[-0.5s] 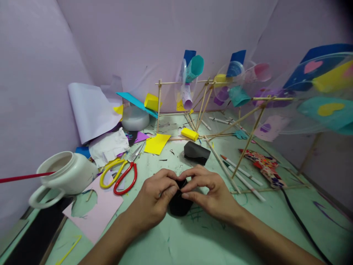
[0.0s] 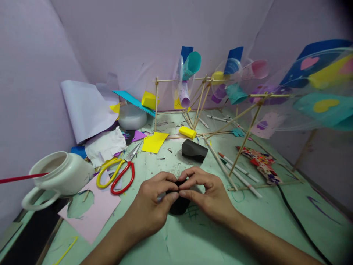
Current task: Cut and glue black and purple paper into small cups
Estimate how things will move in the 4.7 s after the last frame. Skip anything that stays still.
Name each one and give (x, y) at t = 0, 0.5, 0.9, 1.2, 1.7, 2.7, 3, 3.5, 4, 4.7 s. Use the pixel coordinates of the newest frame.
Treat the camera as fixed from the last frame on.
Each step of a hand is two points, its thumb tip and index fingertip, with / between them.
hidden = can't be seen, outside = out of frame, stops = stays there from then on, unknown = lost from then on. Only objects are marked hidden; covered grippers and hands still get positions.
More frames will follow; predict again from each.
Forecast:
black paper cup: (179, 202) (181, 199) (181, 198) (180, 194) (181, 198) (180, 196) (180, 195) (177, 189) (178, 191) (180, 194)
floral hot glue gun: (261, 163) (261, 163) (261, 163) (261, 163) (261, 163) (261, 163) (261, 163) (261, 160) (264, 158) (237, 199)
left hand: (176, 193)/(184, 196) (173, 191)/(179, 199) (176, 194)/(182, 197) (170, 188)/(172, 190) (169, 193)/(165, 198) (182, 190)/(179, 191) (185, 193)/(182, 183) (181, 186)/(176, 178) (182, 189)/(178, 181) (183, 193)/(179, 191)
right hand: (180, 192)/(180, 192) (179, 196)/(179, 186) (181, 196)/(183, 195) (192, 172)/(193, 173) (186, 191)/(182, 177) (182, 190)/(183, 188) (182, 190)/(181, 184) (270, 165)/(275, 176) (260, 165)/(265, 164) (230, 219)/(231, 231)

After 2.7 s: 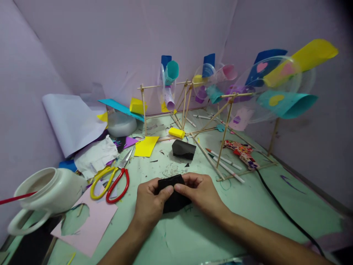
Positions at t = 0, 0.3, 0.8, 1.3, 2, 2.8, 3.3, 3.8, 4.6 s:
black paper cup: (173, 194) (173, 192) (170, 188) (172, 189) (173, 191) (170, 188) stops
floral hot glue gun: (242, 153) (242, 153) (242, 150) (244, 148) (222, 187) (198, 200) (197, 200) (198, 200) (200, 197)
left hand: (174, 187)/(173, 189) (178, 189)/(175, 182) (174, 184)/(169, 177) (175, 186)/(171, 180) (176, 190)/(173, 189) (173, 190)/(172, 196) (174, 188)/(171, 196) stops
right hand: (174, 187)/(176, 186) (175, 187)/(173, 182) (248, 154)/(253, 163) (241, 155)/(245, 153) (217, 205)/(220, 216) (197, 217)/(188, 195) (197, 216)/(189, 196) (198, 214)/(188, 196) (198, 213)/(190, 192)

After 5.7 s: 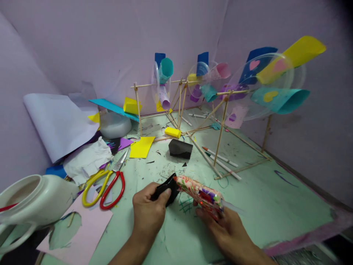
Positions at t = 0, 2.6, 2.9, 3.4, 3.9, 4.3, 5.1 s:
black paper cup: (167, 190) (115, 172) (153, 184) (165, 192) (169, 194) stops
floral hot glue gun: (202, 196) (238, 148) stops
small black paper triangle: (184, 165) (184, 165) (184, 165) (184, 164) (184, 172) (177, 178) (178, 179)
left hand: (171, 190)/(168, 197) (113, 167)/(108, 166) (154, 178)/(150, 172) (168, 187)/(166, 181) (172, 189)/(170, 185) (171, 190)/(171, 190) (173, 191)/(171, 189)
right hand: (197, 209)/(189, 193) (197, 166)/(192, 168) (189, 164)/(184, 163) (190, 164)/(188, 163) (186, 174)/(184, 174) (179, 180)/(178, 181) (184, 180)/(181, 182)

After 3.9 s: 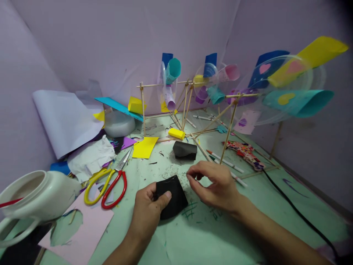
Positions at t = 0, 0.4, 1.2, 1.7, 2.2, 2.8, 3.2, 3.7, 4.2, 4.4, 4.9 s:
black paper cup: (172, 197) (173, 199) (173, 197) (173, 197) (173, 197) (175, 198) (178, 202) (180, 204) stops
small black paper triangle: (189, 176) (181, 182) (183, 183) (185, 183) (184, 184) (184, 182) (186, 181) (183, 185) (181, 187) (180, 187) hidden
left hand: (175, 192)/(173, 188) (175, 194)/(174, 193) (176, 194)/(174, 193) (176, 194)/(175, 191) (177, 194)/(175, 191) (178, 195)/(177, 193) (181, 199)/(179, 199) (181, 199)/(181, 193) (181, 200)/(180, 193) (181, 199)/(180, 194) (178, 193)/(177, 196)
right hand: (190, 178)/(188, 178) (183, 183)/(181, 184) (188, 184)/(185, 186) (188, 185)/(185, 185) (185, 183)/(185, 185) (186, 185)/(185, 180) (186, 181)/(184, 181) (183, 190)/(183, 186) (181, 189)/(182, 187) (181, 188)/(182, 186) (185, 186)/(185, 171)

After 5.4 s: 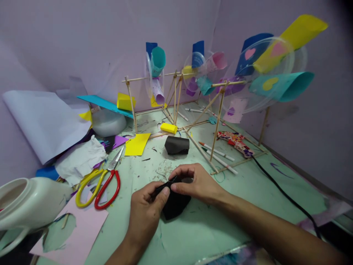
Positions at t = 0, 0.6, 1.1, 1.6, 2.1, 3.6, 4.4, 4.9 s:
black paper cup: (175, 200) (175, 202) (178, 201) (177, 201) (174, 198) (174, 198) (175, 186) (177, 182)
red and yellow scissors: (101, 183) (101, 183) (101, 183) (101, 183) (101, 183) (101, 183) (106, 177) (101, 176)
left hand: (172, 188)/(171, 191) (170, 190)/(173, 189) (171, 191)/(172, 189) (170, 191)/(170, 194) (163, 189)/(165, 189) (167, 185)/(165, 187) (101, 190)/(105, 180) (101, 174)/(94, 168)
right hand: (171, 189)/(168, 182) (174, 190)/(173, 187) (174, 189)/(172, 184) (175, 189)/(172, 183) (178, 184)/(168, 174) (169, 192)/(170, 190) (172, 175)/(171, 178) (174, 171)/(173, 175)

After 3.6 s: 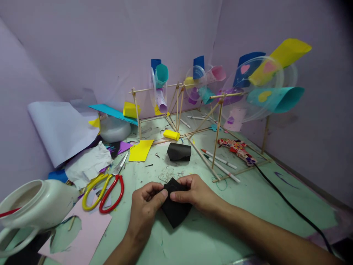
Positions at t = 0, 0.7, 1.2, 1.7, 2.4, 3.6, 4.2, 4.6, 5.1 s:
black paper cup: (176, 204) (177, 192) (179, 188) (180, 186) (173, 198) (178, 188) (181, 191) stops
red and yellow scissors: (106, 188) (112, 181) (107, 180) (145, 186) (146, 188) (149, 192) (153, 192) stops
left hand: (169, 190)/(167, 193) (107, 194)/(110, 185) (107, 178)/(101, 172) (145, 189)/(148, 170) (162, 192)/(155, 181) (148, 197)/(158, 180) (146, 195)/(156, 178) (148, 195)/(158, 184) (147, 197)/(157, 192)
right hand: (171, 198)/(172, 196) (174, 180)/(173, 184) (176, 177)/(175, 181) (178, 176)/(176, 179) (173, 179)/(170, 184) (175, 180)/(174, 179) (173, 185)/(169, 180) stops

